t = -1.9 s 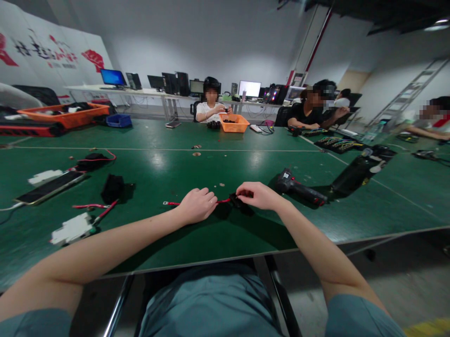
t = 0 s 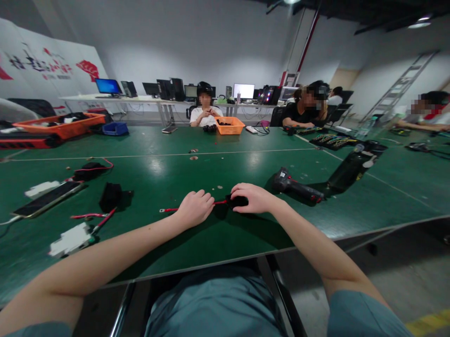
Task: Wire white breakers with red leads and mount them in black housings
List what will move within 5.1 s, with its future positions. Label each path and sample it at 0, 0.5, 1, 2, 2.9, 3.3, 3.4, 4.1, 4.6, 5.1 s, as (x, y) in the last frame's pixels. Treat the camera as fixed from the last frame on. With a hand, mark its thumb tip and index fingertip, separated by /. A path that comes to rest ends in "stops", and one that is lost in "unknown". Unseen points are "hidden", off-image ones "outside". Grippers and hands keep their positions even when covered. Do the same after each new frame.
black and red cordless drill: (291, 185) (291, 185) (291, 185) (291, 185) (291, 185) (286, 186) (285, 185) (295, 177) (280, 197) (272, 201)
right hand: (235, 211)/(232, 202) (234, 210)/(233, 202) (235, 211)/(233, 202) (234, 210)/(233, 201) (266, 182)/(259, 165) (286, 191)/(289, 186) (282, 189)/(289, 186) (298, 173)/(286, 183) (279, 195)/(270, 204) (270, 201)/(263, 208)

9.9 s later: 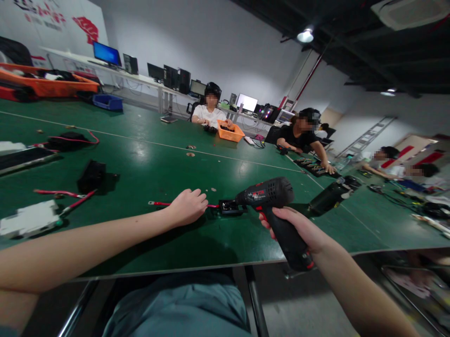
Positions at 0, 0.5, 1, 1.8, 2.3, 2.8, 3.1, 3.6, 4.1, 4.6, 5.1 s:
black and red cordless drill: (278, 211) (278, 210) (280, 213) (280, 211) (279, 212) (279, 211) (279, 211) (280, 212) (282, 215) (287, 209) (267, 200)
right hand: (270, 208)/(262, 217) (269, 208)/(263, 217) (272, 210)/(262, 217) (272, 209)/(264, 217) (270, 209)/(264, 217) (270, 208)/(263, 218) (270, 209)/(264, 217) (270, 210)/(263, 219) (273, 212)/(266, 221) (276, 215)/(272, 214) (261, 201)/(268, 204)

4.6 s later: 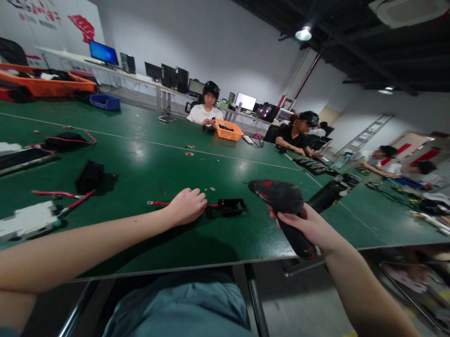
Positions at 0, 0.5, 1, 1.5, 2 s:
black and red cordless drill: (285, 208) (266, 199) (265, 198) (279, 203) (279, 203)
right hand: (274, 214)/(271, 213) (260, 200)/(267, 203) (259, 201)/(266, 203) (242, 186)/(239, 185) (227, 221)/(222, 197)

